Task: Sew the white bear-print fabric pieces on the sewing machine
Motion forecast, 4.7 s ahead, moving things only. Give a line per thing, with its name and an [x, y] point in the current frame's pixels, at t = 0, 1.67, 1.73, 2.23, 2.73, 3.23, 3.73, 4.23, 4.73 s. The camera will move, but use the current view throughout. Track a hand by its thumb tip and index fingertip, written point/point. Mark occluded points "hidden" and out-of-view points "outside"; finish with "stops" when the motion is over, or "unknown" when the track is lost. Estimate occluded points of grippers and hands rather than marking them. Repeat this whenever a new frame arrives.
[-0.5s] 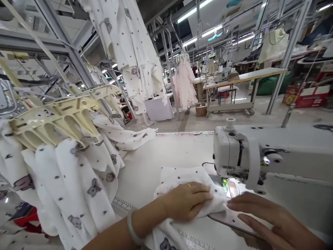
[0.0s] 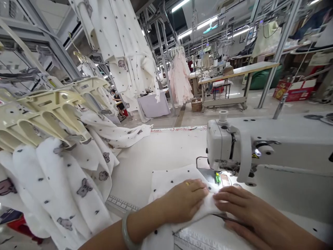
small ruffled white bear-print fabric piece: [174, 198] [174, 186] [174, 186] [173, 185] [174, 186] [173, 187] [178, 185] [175, 184] [173, 183]
left hand: [205, 203]/[213, 196] [205, 183]/[217, 186] [206, 186]/[218, 188] [216, 191]/[219, 187] [218, 192]/[217, 186] [215, 188]/[216, 188] [214, 200]/[221, 202] [208, 184]/[218, 184] [205, 182]/[217, 183]
right hand: [226, 224]/[215, 207] [237, 199]/[228, 196] [237, 198]/[227, 194] [228, 199]/[221, 189] [220, 187]/[228, 196] [229, 190]/[224, 192] [235, 206]/[224, 203] [230, 202]/[221, 191] [230, 200]/[221, 190]

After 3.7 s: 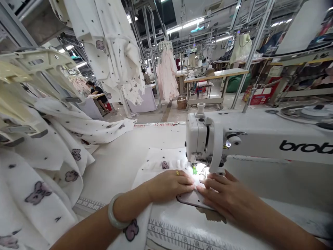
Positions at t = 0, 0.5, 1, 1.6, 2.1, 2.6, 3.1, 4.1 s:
small ruffled white bear-print fabric piece: [156, 179] [154, 178] [153, 177] [159, 201] [164, 209] [163, 202] stops
left hand: [189, 190]/[196, 191] [185, 176]/[194, 174] [183, 174]/[193, 174] [174, 160]/[174, 155] [188, 184]/[187, 177] [187, 188]/[196, 182] [186, 184]/[197, 180] [191, 195]/[197, 189]
right hand: [206, 193]/[197, 192] [202, 191]/[195, 181] [203, 188]/[196, 180] [205, 187]/[199, 180] [202, 213]/[199, 208] [202, 193]/[195, 183] [203, 190]/[198, 183] [207, 192]/[199, 187]

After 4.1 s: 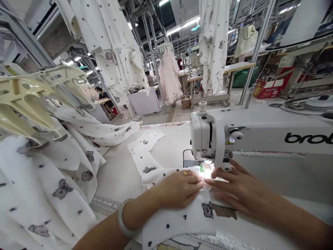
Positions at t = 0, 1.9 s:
right hand: [215, 189]/[207, 184] [205, 212]/[190, 193]

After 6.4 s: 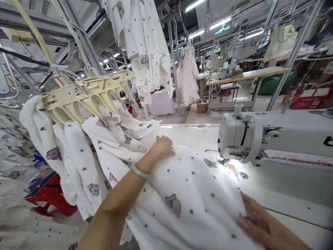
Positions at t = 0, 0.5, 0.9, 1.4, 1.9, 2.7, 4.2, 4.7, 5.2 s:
large white bear-print fabric piece: [177, 191] [169, 180] [170, 175] [167, 170] [166, 168] [165, 170] [170, 168] stops
left hand: [177, 147]/[174, 143] [230, 180]/[223, 171] [224, 166]/[218, 160] [222, 169]/[223, 170] [224, 171]/[224, 173] [222, 170]/[222, 170] [243, 210]/[239, 190] [230, 192]/[237, 193] [231, 195]/[234, 196]
right hand: [238, 202]/[237, 188] [249, 206]/[223, 192] [248, 193]/[229, 188] [244, 189]/[231, 189] [245, 190]/[234, 186] [244, 185]/[225, 177] [249, 193]/[247, 192] unknown

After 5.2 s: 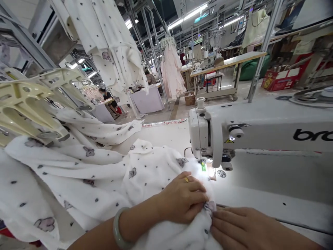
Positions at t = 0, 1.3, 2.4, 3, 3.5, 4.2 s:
left hand: [204, 203]/[209, 203] [193, 181]/[197, 176] [200, 198]/[210, 192] [200, 198]/[213, 195] [201, 203]/[216, 197] [197, 197]/[210, 190]
right hand: [226, 233]/[209, 231] [211, 191]/[204, 184] [221, 210]/[215, 214] unknown

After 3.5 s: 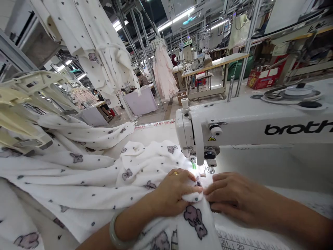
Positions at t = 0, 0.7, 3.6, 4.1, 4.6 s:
large white bear-print fabric piece: [126, 191] [127, 188] [125, 207] [125, 209] [127, 204]
left hand: [191, 200]/[205, 193] [188, 195]/[199, 187] outside outside outside

